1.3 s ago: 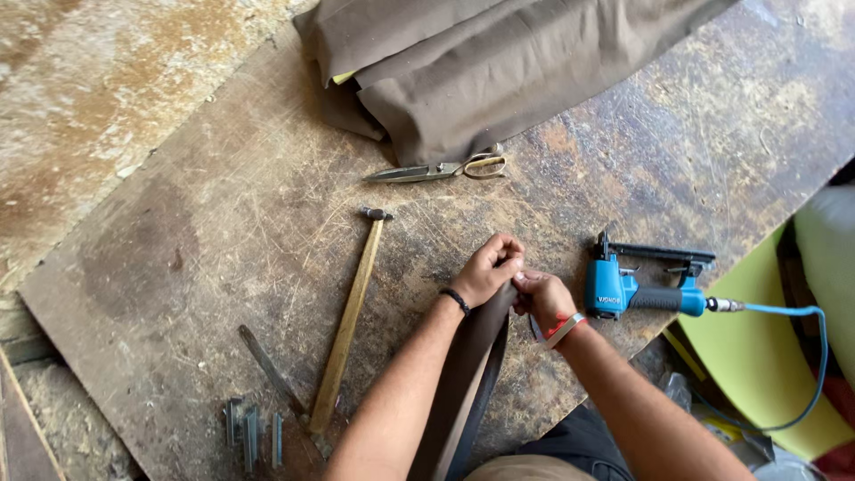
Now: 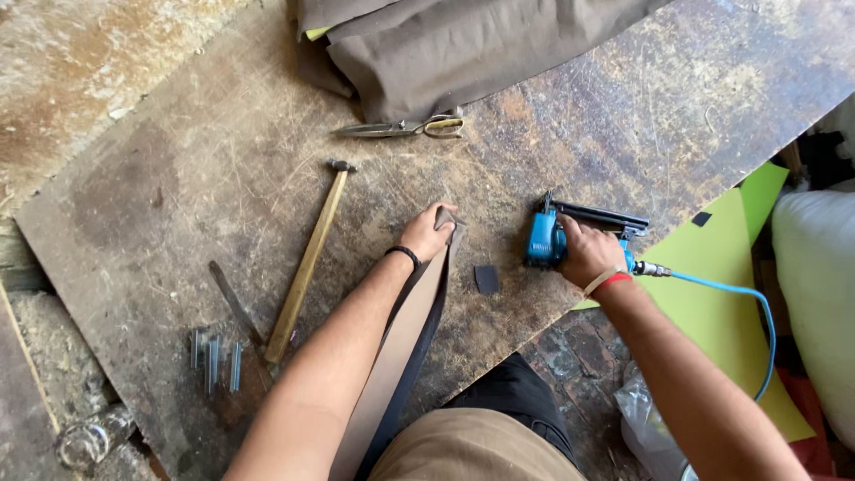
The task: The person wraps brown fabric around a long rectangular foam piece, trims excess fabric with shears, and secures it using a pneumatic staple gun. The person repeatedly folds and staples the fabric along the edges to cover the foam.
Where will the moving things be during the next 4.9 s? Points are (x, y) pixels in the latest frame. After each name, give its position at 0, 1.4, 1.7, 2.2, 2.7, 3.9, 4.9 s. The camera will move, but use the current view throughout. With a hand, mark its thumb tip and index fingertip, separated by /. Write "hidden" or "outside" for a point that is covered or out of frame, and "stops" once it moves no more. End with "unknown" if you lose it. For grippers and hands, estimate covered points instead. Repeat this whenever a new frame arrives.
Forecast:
long panel wrapped in brown fabric: (381, 387) (393, 372) (370, 393) (400, 326) (382, 380) (459, 209) (467, 211)
blue pneumatic staple gun: (577, 240) (569, 218) stops
left hand: (454, 224)/(454, 208) (436, 249)/(422, 211) (383, 367)/(352, 337) (385, 261)/(384, 259) (387, 402)/(355, 365) (297, 396)/(264, 382) (352, 333)/(349, 302)
right hand: (555, 264)/(561, 214) (547, 237)/(549, 194) (517, 247)/(517, 217) (419, 289)/(377, 261) (422, 295)/(400, 270) (410, 275)/(392, 247) (348, 340)/(330, 321)

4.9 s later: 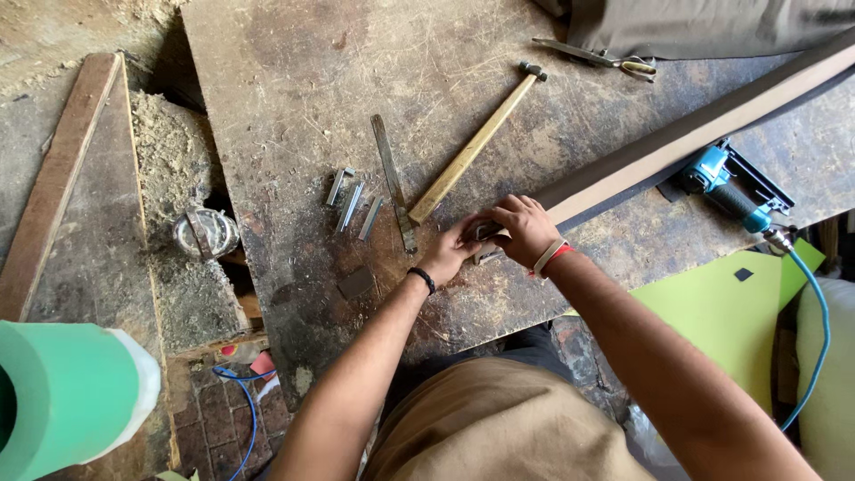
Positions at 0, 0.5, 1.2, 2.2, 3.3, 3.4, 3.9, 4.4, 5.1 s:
long panel wrapped in brown fabric: (681, 140) (683, 142) (681, 146) (690, 136) (680, 146) (682, 146) (680, 146) (561, 240) (546, 243)
blue pneumatic staple gun: (732, 187) (732, 187) (732, 187) (732, 187) (538, 271) (536, 274) (533, 273) (620, 271) (738, 209)
left hand: (481, 241)/(484, 213) (497, 251)/(499, 232) (486, 251)/(503, 239) (490, 262)/(486, 229) (503, 254)/(492, 222) (495, 256)/(493, 223) (499, 257)/(499, 222) (345, 344)/(343, 317) (629, 255)/(624, 249)
right hand: (488, 241)/(480, 216) (496, 238)/(491, 231) (496, 242)/(486, 248) (681, 212)/(735, 168) (533, 302)/(547, 308) (532, 304)/(543, 308) (527, 302)/(540, 309) (602, 302)/(614, 306) (713, 231)/(726, 235)

